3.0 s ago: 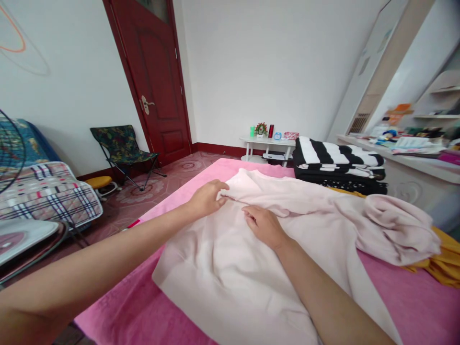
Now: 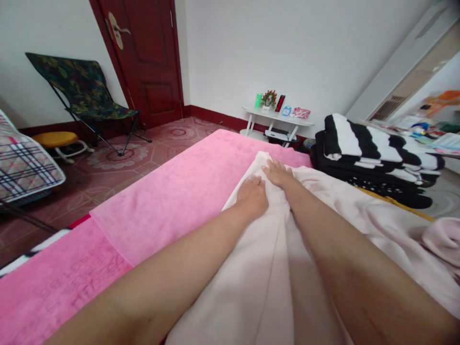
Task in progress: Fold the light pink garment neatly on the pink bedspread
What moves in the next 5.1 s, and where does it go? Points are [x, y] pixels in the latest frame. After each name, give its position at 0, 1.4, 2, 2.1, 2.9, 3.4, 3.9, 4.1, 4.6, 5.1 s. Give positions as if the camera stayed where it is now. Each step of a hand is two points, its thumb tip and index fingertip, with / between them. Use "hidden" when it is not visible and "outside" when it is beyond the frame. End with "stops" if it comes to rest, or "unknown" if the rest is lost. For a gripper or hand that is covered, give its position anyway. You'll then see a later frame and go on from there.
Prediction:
light pink sweatshirt: [277, 244] [327, 327] [318, 278] [317, 275] [319, 291] [320, 293] [320, 304] [312, 283] [317, 294] [315, 287]
left hand: [264, 191]/[265, 182] [298, 329]/[282, 260] [293, 236]/[289, 211] [294, 237]/[289, 211] [294, 238]/[294, 217] stops
right hand: [263, 166]/[269, 160] outside/[294, 300] unknown

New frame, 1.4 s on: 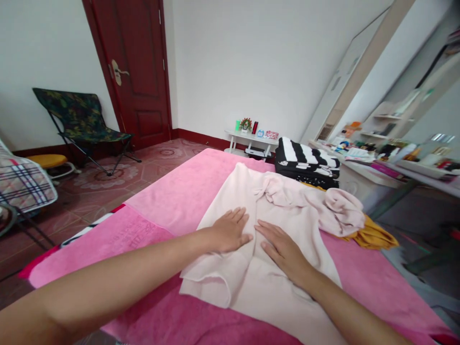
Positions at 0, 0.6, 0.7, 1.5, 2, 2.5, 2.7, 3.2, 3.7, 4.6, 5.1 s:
light pink sweatshirt: [267, 235] [270, 226] [270, 225] [271, 232] [272, 234] [269, 234] [270, 234] [270, 235] [271, 234] [270, 232] [265, 227]
left hand: [254, 235]/[249, 216] [256, 205]/[255, 194] [256, 205]/[255, 194] [256, 206]/[258, 197] stops

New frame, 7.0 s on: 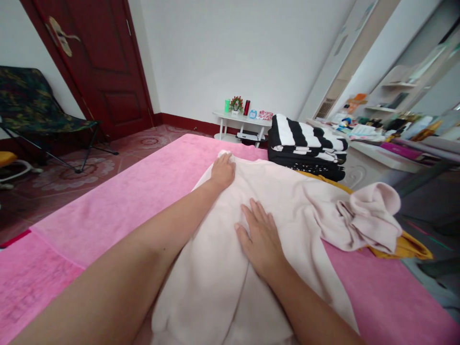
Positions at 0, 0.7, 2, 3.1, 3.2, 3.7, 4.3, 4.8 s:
light pink sweatshirt: [262, 230] [250, 255] [263, 256] [241, 267] [242, 263] [219, 258] [217, 234] [230, 220]
left hand: [235, 169]/[236, 167] [226, 210]/[224, 194] [232, 210]/[241, 203] [218, 208]/[236, 181] [214, 197]/[224, 184] [213, 129]/[222, 131] [239, 163]/[245, 157] [250, 160]/[251, 161]
right hand: [240, 224]/[242, 206] [240, 230]/[240, 211] outside/[401, 165] outside/[317, 286] outside/[316, 289] unknown

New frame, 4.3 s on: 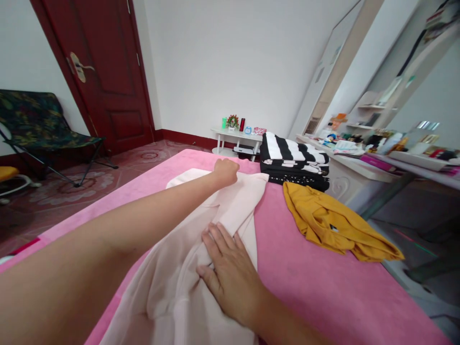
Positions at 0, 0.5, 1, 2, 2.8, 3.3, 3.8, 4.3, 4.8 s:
light pink sweatshirt: [212, 240] [224, 227] [223, 227] [230, 222] [233, 223] [231, 227] [223, 235] [223, 242] [224, 243]
left hand: [233, 176]/[238, 171] [243, 173]/[244, 174] [221, 172]/[221, 171] [227, 165]/[227, 173] [223, 166]/[225, 173] [225, 168]/[226, 175] [229, 166]/[232, 161] [245, 192]/[241, 186] [245, 193]/[241, 185]
right hand: [199, 269]/[202, 235] [203, 268]/[204, 234] [222, 250]/[220, 225] [255, 165]/[252, 165] [251, 169]/[250, 163] [239, 184]/[241, 179] [265, 238]/[250, 229] [261, 255]/[263, 263] [265, 238]/[258, 235]

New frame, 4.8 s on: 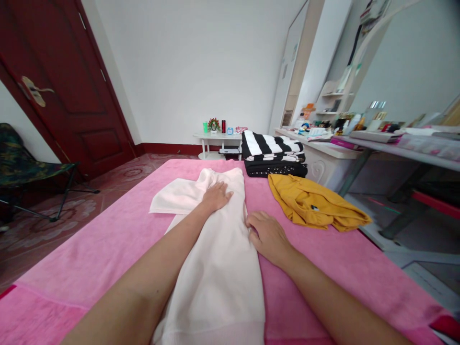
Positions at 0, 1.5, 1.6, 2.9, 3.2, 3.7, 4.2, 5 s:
light pink sweatshirt: [219, 244] [220, 247] [216, 253] [204, 256] [188, 277] [204, 264] [194, 282] [223, 239]
left hand: [232, 192]/[228, 186] [238, 198]/[229, 186] [236, 202]/[228, 188] [167, 185]/[165, 184] [192, 166]/[201, 161] [182, 262]/[209, 221] [176, 261]/[175, 254] [209, 210]/[208, 200]
right hand: [255, 231]/[249, 229] [249, 215]/[251, 220] [250, 219]/[251, 222] [203, 238]/[207, 218] [258, 205]/[245, 202] [237, 210]/[237, 205] [246, 261]/[237, 233] [250, 187]/[252, 185]

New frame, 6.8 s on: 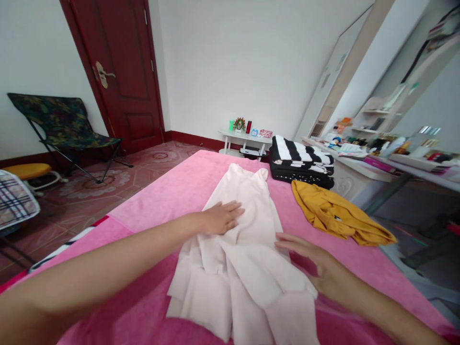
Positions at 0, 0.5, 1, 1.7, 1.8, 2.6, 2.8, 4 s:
light pink sweatshirt: [241, 238] [247, 243] [244, 237] [242, 234] [242, 233] [253, 228] [256, 226] [250, 198]
left hand: [238, 223]/[245, 211] [232, 300]/[263, 271] [241, 247]/[228, 252] [207, 248]/[238, 249] [199, 240]/[227, 238] unknown
right hand: [287, 272]/[274, 245] [304, 298]/[286, 286] [286, 260]/[277, 257] [277, 300]/[260, 263] [290, 289]/[271, 260] unknown

